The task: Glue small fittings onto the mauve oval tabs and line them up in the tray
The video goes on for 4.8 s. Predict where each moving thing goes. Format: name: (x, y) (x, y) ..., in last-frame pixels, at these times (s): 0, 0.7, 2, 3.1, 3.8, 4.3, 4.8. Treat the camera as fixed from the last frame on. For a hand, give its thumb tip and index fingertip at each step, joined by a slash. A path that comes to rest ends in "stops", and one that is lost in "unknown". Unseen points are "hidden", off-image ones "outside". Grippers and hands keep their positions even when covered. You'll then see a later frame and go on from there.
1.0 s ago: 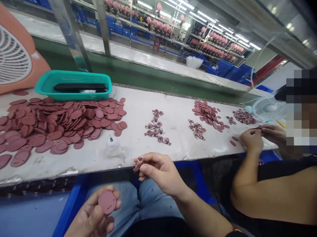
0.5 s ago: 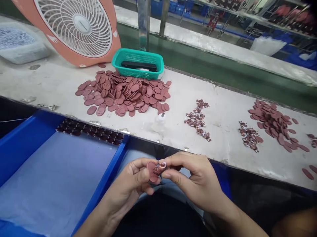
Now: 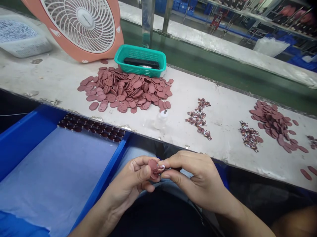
clear plastic glue bottle: (160, 121) (160, 121) (160, 121) (160, 121) (160, 121) (160, 121) (169, 127)
mauve oval tab: (154, 169) (153, 167) (138, 164) (89, 146) (74, 133) hidden hidden
small metal clasp fitting: (159, 169) (156, 171) (141, 165) (89, 146) (74, 133) hidden hidden
left hand: (152, 167)/(157, 165) (153, 167)/(155, 166) (136, 164)/(146, 160) (84, 147)/(87, 149) (81, 133)/(76, 132) (63, 121)/(58, 119) (105, 109)/(104, 110)
right hand: (162, 174)/(159, 170) (160, 174)/(155, 174) (146, 170)/(139, 161) (96, 161)/(94, 157) (134, 155)/(129, 152) (158, 143)/(158, 133) (159, 130)/(162, 122)

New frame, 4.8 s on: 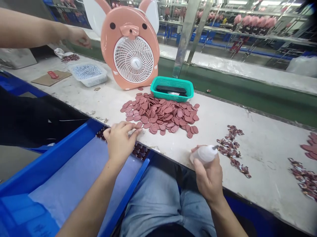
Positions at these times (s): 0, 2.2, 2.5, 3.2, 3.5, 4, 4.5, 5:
clear plastic glue bottle: (203, 155) (230, 212) (233, 213) (235, 214) (231, 209) (215, 155) (205, 149) (205, 149)
mauve oval tab: hidden (171, 182) (171, 182) (170, 183) (170, 184) (154, 167) (156, 163) (168, 167)
left hand: (144, 130)/(142, 131) (173, 188)/(171, 174) (174, 187)/(171, 175) (174, 189)/(171, 176) (174, 189)/(171, 176) (158, 167)/(154, 159) (164, 165)/(157, 154) (176, 169)/(168, 158)
right hand: (192, 157)/(194, 149) (228, 222)/(215, 188) (227, 229)/(216, 189) (225, 226)/(216, 189) (223, 217)/(218, 188) (229, 164)/(213, 145) (231, 158)/(236, 147) (270, 174)/(260, 166)

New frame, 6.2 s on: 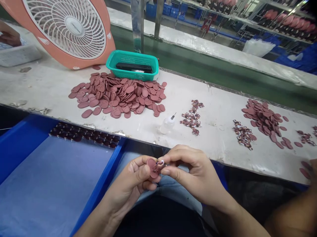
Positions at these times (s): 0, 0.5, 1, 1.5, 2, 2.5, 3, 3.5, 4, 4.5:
mauve oval tab: (153, 168) (153, 169) (149, 168) (146, 165) (143, 164) (137, 164) (132, 147) (95, 150) (73, 145) hidden
small metal clasp fitting: (159, 165) (159, 171) (154, 170) (150, 168) (147, 165) (140, 163) (133, 151) (95, 150) (73, 145) hidden
left hand: (152, 164)/(156, 166) (153, 166)/(155, 169) (151, 168)/(152, 169) (148, 165)/(147, 165) (145, 164)/(145, 163) (134, 163)/(141, 160) (118, 151)/(128, 148) (93, 146)/(94, 149) (81, 141)/(77, 144) (74, 137)/(71, 139)
right hand: (160, 170)/(159, 165) (162, 174)/(158, 170) (157, 173)/(153, 172) (153, 168)/(149, 168) (149, 167)/(146, 169) (145, 174)/(138, 157) (137, 155)/(131, 150) (107, 165)/(102, 158) (143, 154)/(137, 151) (161, 146)/(157, 142)

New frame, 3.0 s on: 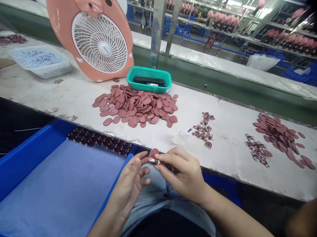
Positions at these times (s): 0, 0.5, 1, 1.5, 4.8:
mauve oval tab: (154, 156) (114, 156) (87, 149) hidden hidden
small metal clasp fitting: (154, 161) (114, 156) (87, 149) hidden hidden
left hand: (142, 159)/(146, 157) (113, 153)/(112, 155) (95, 146)/(91, 148) (91, 142)/(87, 143) (155, 168)/(158, 161)
right hand: (159, 165)/(155, 159) (128, 173)/(125, 165) (159, 164)/(154, 160) (177, 156)/(174, 153) unknown

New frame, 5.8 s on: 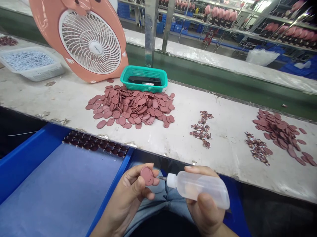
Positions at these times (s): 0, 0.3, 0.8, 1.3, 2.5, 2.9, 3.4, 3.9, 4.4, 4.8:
clear plastic glue bottle: (199, 188) (197, 185) (172, 139) (166, 139) stops
mauve oval tab: (147, 176) (148, 176) (128, 166) (138, 164) (160, 183) (159, 184) (156, 182) (154, 179) (151, 177) (149, 181)
small metal clasp fitting: hidden hidden (215, 142) (213, 143) (169, 181) (167, 187) (161, 188) (157, 185) (153, 183) (149, 184)
left hand: (147, 175)/(151, 166) (149, 174)/(151, 166) (130, 163)/(129, 155) (138, 161)/(136, 154) (160, 178)/(164, 182) (158, 178)/(162, 186) (158, 179)/(161, 180) (156, 178)/(158, 179) (154, 180)/(154, 175) (147, 178)/(152, 179)
right hand: (196, 197)/(186, 171) (194, 187)/(185, 170) (167, 147)/(170, 128) (212, 139)/(208, 138) (169, 186)/(166, 184) (168, 191)/(165, 188) (164, 190)/(160, 188) (161, 186)/(158, 187) (157, 185)/(154, 185) (156, 196)/(151, 176)

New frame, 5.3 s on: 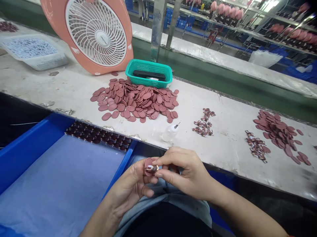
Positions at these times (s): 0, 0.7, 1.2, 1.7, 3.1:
clear plastic glue bottle: (170, 133) (170, 133) (170, 133) (170, 133) (169, 161)
mauve oval tab: (150, 167) (105, 157) (93, 147) hidden hidden
small metal clasp fitting: (153, 169) (105, 157) (93, 147) hidden hidden
left hand: (143, 161)/(155, 163) (104, 157)/(104, 159) (99, 145)/(96, 145) (97, 141)/(93, 143) (134, 160)/(137, 149)
right hand: (157, 172)/(153, 168) (108, 168)/(109, 164) (140, 168)/(136, 167) (163, 164)/(157, 160) (164, 170)/(169, 154)

